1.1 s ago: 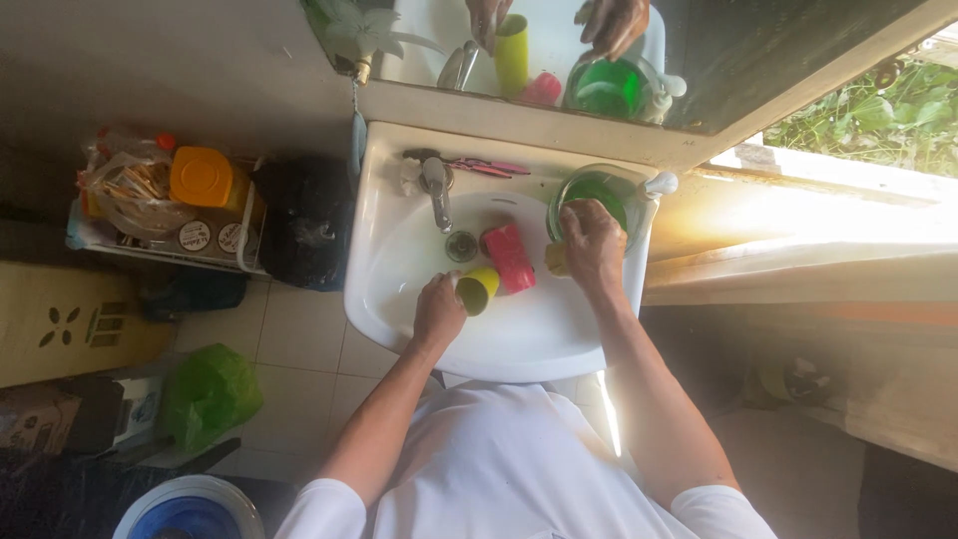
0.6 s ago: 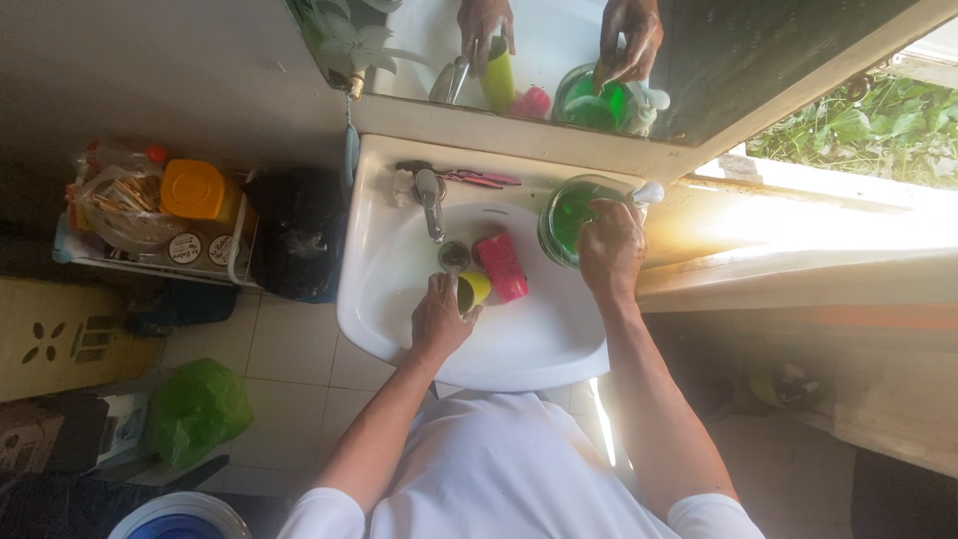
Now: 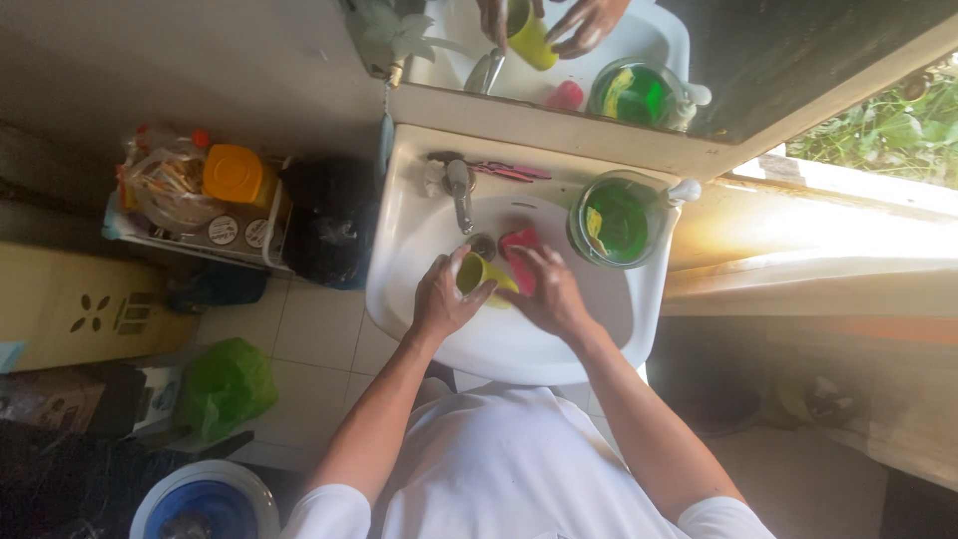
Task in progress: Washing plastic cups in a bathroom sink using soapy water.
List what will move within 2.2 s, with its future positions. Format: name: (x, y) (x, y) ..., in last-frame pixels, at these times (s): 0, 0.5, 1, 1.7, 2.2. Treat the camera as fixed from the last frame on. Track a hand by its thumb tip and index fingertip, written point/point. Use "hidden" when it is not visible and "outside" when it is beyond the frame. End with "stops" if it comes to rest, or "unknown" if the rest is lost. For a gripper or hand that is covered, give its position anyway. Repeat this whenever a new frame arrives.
yellow plastic cup: (485, 277) (471, 276) (483, 281) (474, 256) (474, 250)
left hand: (492, 283)/(464, 246) (472, 269)/(458, 249) (464, 213)/(467, 212) (458, 193)/(462, 199) (461, 189)/(464, 196)
right hand: (500, 292)/(512, 247) (456, 300)/(473, 256) (463, 288)/(481, 261) (453, 266)/(474, 237) (454, 253)/(470, 235)

